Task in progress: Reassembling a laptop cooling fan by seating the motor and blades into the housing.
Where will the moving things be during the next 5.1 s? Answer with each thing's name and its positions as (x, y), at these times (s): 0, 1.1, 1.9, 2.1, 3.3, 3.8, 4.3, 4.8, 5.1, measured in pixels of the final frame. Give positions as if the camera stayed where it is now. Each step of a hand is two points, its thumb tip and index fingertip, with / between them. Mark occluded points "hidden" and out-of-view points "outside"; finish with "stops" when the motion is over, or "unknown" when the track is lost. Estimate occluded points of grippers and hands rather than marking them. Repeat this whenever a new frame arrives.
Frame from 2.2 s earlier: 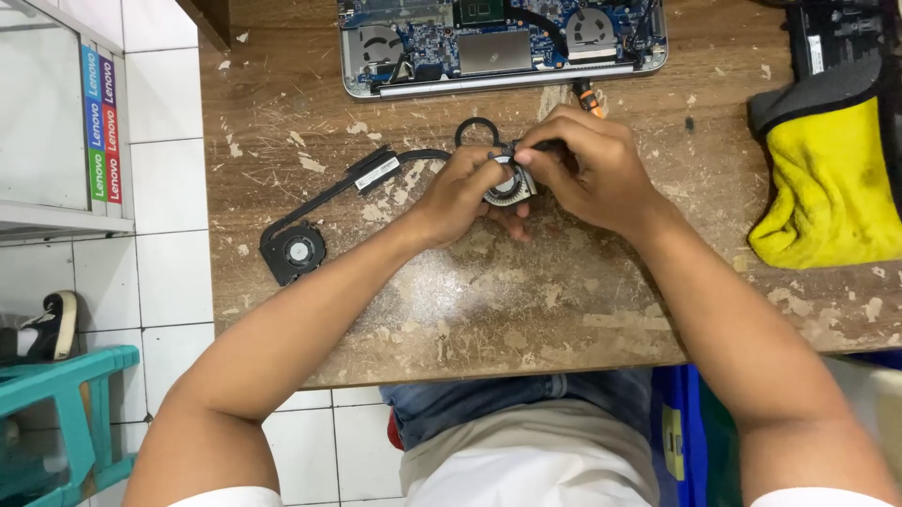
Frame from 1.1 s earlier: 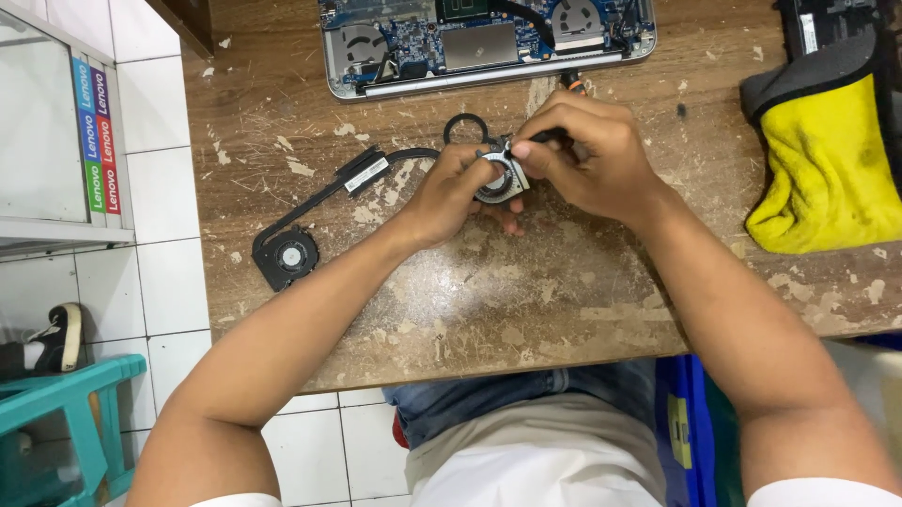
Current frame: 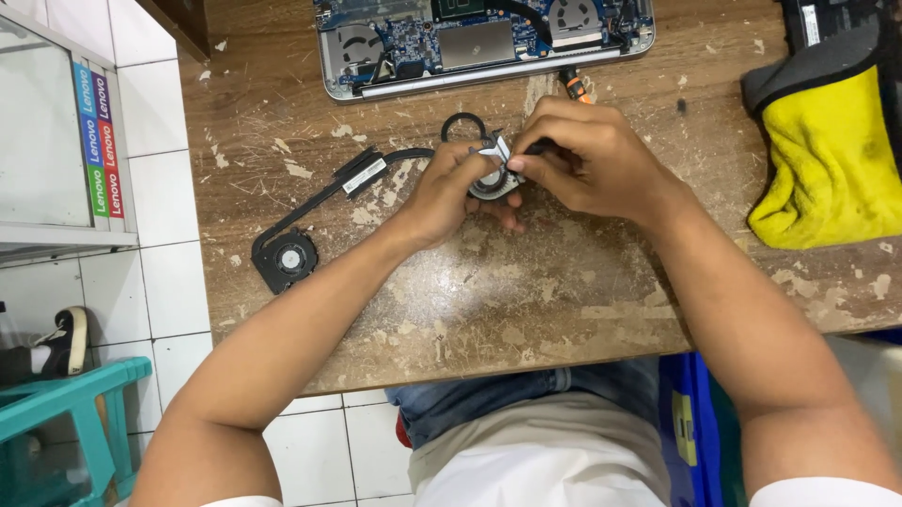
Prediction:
small silver and black cooling fan: (493, 172) (486, 171) (479, 159) (481, 158) (487, 177) (490, 181) (481, 168) (481, 164) (481, 158)
small black brush tool: (537, 148) hidden hidden hidden (531, 146) (532, 142) (527, 160) (519, 174) hidden
left hand: (503, 159)/(514, 178) (463, 122)/(531, 145) (461, 118)/(509, 142) (462, 121)/(508, 140) (460, 119)/(525, 152) (458, 123)/(521, 180) (451, 110)/(511, 162) (468, 118)/(511, 145) (474, 124)/(509, 136)
right hand: (510, 166)/(512, 160) (486, 169)/(483, 163) (502, 172)/(504, 175) (486, 186)/(482, 190) (504, 159)/(504, 153) (505, 139)/(501, 144) (504, 170)/(506, 179) (494, 188)/(489, 194) (483, 187)/(478, 189)

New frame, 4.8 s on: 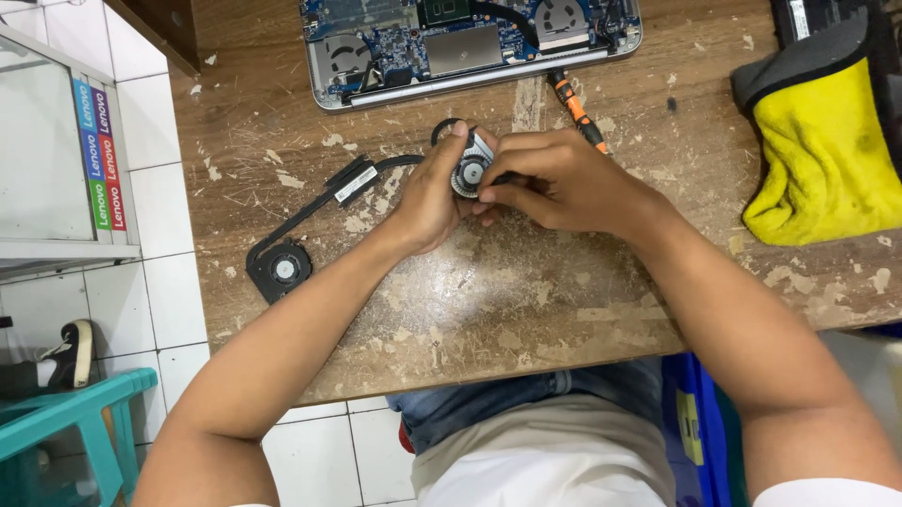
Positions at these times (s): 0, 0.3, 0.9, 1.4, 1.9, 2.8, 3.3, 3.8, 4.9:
small black brush tool: (509, 179) hidden hidden hidden (525, 156) hidden hidden hidden hidden
left hand: (457, 124)/(502, 149) (464, 129)/(500, 139) (447, 126)/(507, 153) (440, 126)/(504, 153) (439, 121)/(501, 160) (449, 128)/(513, 160) (438, 125)/(499, 167) stops
right hand: (484, 193)/(479, 200) (473, 192)/(468, 194) (480, 157)/(476, 156) (492, 191)/(489, 188) (502, 165)/(501, 169) (478, 169)/(476, 168) (492, 170)/(497, 170) (486, 160)/(484, 167) (483, 161)/(479, 161)

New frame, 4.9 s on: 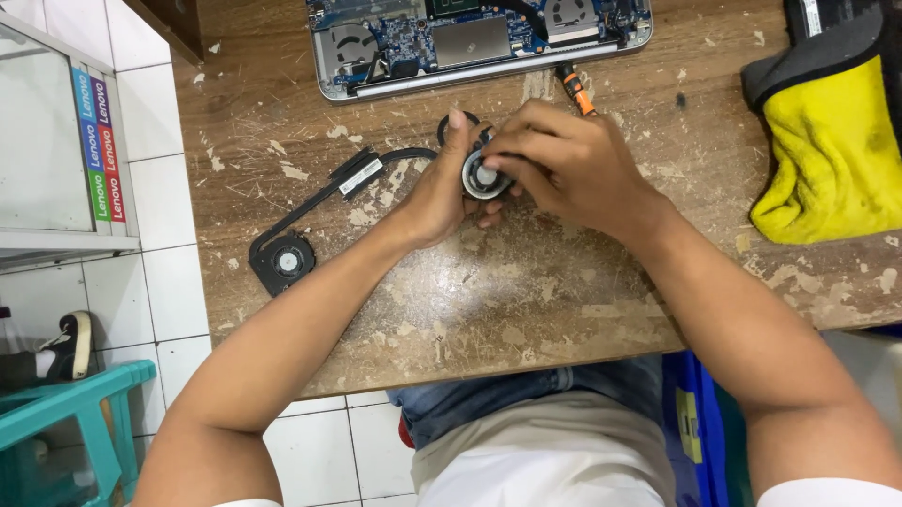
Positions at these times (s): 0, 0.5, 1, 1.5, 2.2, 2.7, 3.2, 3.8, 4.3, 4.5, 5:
small black brush tool: hidden hidden hidden hidden hidden hidden (520, 171) (519, 169) (517, 167) (517, 166) (526, 151)
left hand: (450, 115)/(509, 156) (447, 115)/(506, 166) (446, 118)/(501, 169) (448, 114)/(504, 166) (450, 114)/(508, 168) (453, 118)/(510, 162) (446, 116)/(509, 163) (448, 119)/(508, 171) (452, 125)/(506, 171) (445, 118)/(506, 171) (456, 122)/(518, 184)
right hand: (492, 155)/(488, 154) (499, 165)/(500, 168) (490, 180)/(491, 184) (493, 176)/(500, 182) (497, 168)/(495, 166) (488, 180)/(480, 180) (498, 174)/(503, 180) (500, 166)/(501, 175) (487, 162)/(487, 165) (497, 171)/(499, 179) (489, 160)/(492, 152)

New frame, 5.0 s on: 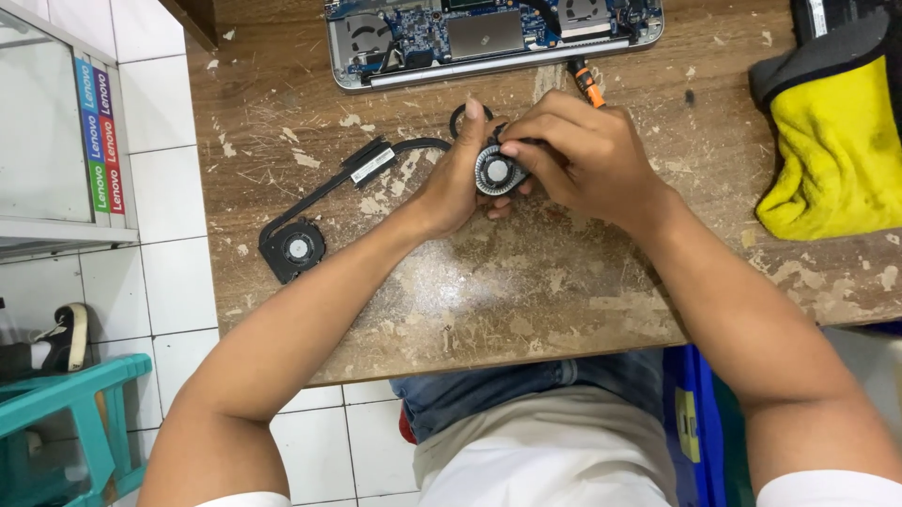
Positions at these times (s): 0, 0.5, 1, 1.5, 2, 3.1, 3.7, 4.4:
small black brush tool: (541, 140) (552, 123) (546, 122) (545, 114) (550, 111) (537, 122) stops
left hand: (473, 109)/(530, 174) (475, 109)/(532, 162) (473, 109)/(531, 158) (474, 112)/(532, 166) (477, 115)/(528, 167) (468, 113)/(512, 142) (454, 110)/(505, 140) (473, 111)/(514, 143)
right hand: (505, 148)/(508, 140) (517, 129)/(520, 132) (509, 137)/(508, 131) (509, 127)/(509, 127) (518, 122)/(521, 120) (505, 135)/(513, 131) stops

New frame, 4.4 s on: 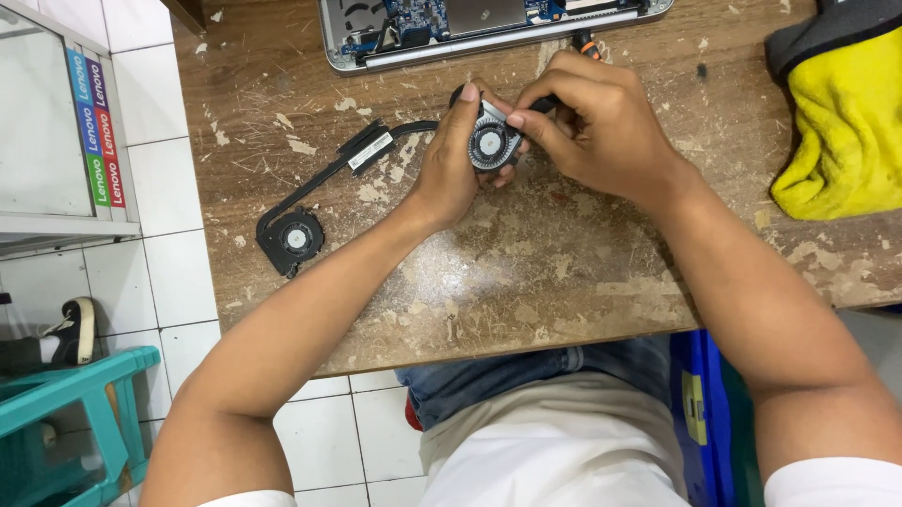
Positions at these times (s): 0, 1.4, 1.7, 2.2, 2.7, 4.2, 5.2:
small silver and black cooling fan: (492, 141) (488, 138) (491, 144) (496, 148) (509, 164) (506, 155) (491, 142)
small black brush tool: (543, 106) (537, 127) (543, 127) (549, 118) (547, 109) (558, 126) hidden
left hand: (472, 91)/(515, 125) (469, 86)/(518, 129) (474, 89)/(516, 130) (483, 93)/(521, 138) (500, 112)/(540, 163) (498, 106)/(521, 138) (480, 95)/(539, 130)
right hand: (509, 120)/(519, 114) (507, 142)/(515, 131) (511, 142)/(520, 135) (516, 132)/(525, 127) (509, 117)/(520, 107) (530, 144)/(540, 140) (488, 166)/(490, 160)

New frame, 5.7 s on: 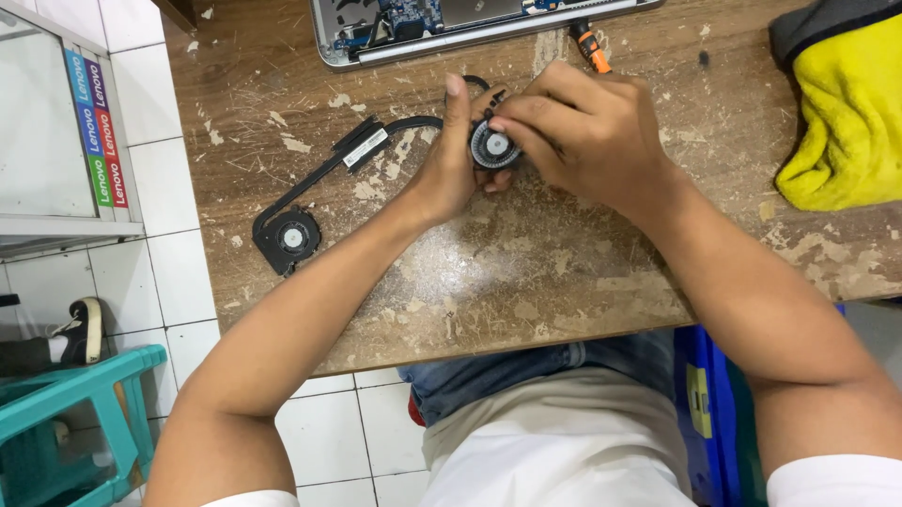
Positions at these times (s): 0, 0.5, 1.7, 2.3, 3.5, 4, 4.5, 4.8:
small silver and black cooling fan: (495, 141) (493, 137) (482, 128) (490, 138) (485, 127) (495, 145) (486, 134) (485, 131)
right hand: (492, 117)/(507, 112) (512, 100)/(526, 96) (481, 154)/(479, 155) (523, 150)/(516, 149) (481, 163)/(483, 157) (478, 127)/(492, 115) (510, 136)/(518, 132) (488, 162)/(489, 160)

